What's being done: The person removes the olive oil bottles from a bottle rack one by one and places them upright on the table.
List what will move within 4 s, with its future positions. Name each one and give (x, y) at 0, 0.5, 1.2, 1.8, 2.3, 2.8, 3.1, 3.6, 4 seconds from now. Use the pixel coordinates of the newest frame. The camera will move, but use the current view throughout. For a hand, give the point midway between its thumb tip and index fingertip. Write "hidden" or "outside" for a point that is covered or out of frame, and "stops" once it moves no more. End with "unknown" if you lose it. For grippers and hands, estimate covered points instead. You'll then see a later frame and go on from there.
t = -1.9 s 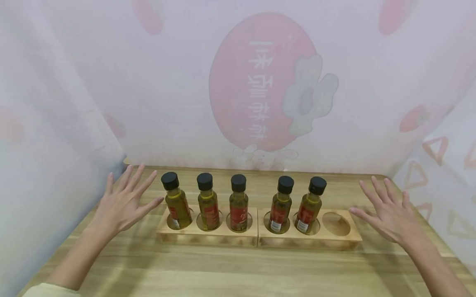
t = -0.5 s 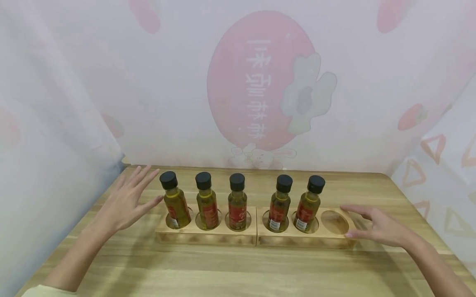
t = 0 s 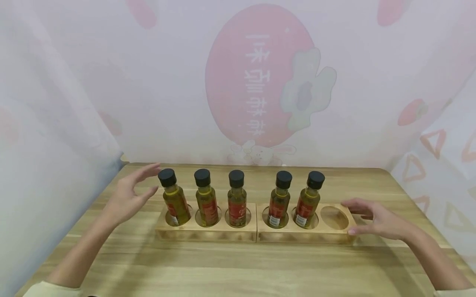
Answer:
olive oil bottle with black cap: (174, 200) (174, 200) (175, 199) (175, 197) (175, 192) (174, 185) (174, 182) (171, 175) (169, 172)
left hand: (154, 176) (162, 177) (166, 179) (166, 174) (164, 168) (162, 160) (161, 156) (159, 151) (157, 147)

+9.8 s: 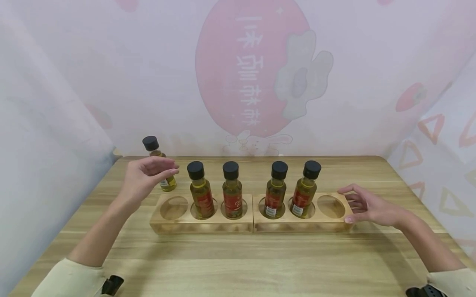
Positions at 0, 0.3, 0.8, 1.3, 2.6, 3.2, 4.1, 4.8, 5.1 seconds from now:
olive oil bottle with black cap: (201, 191) (201, 191) (201, 191) (201, 191) (202, 191) (202, 191) (200, 188) (198, 182) (198, 179)
left hand: (169, 168) (177, 171) (187, 172) (194, 170) (195, 168) (197, 166) (193, 161) (190, 153) (189, 149)

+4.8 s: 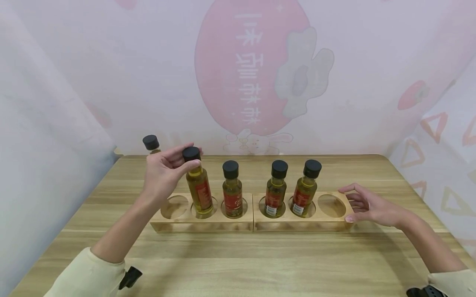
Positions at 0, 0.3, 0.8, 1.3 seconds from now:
olive oil bottle with black cap: (198, 181) (198, 178) (198, 174) (197, 169)
left hand: (190, 152) (189, 148) (188, 142) (186, 136)

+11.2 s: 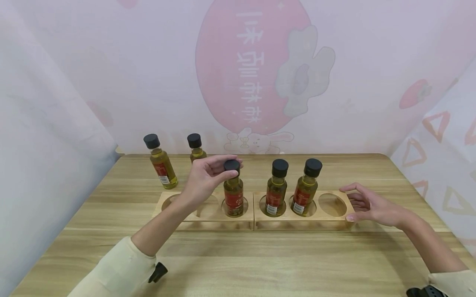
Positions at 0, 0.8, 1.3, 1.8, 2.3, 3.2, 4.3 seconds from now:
olive oil bottle with black cap: (234, 190) (234, 189) (234, 189) (234, 187) (233, 184) (233, 176) (234, 164)
left hand: (230, 165) (231, 165) (231, 164) (230, 160) (228, 156) (227, 146) (227, 132)

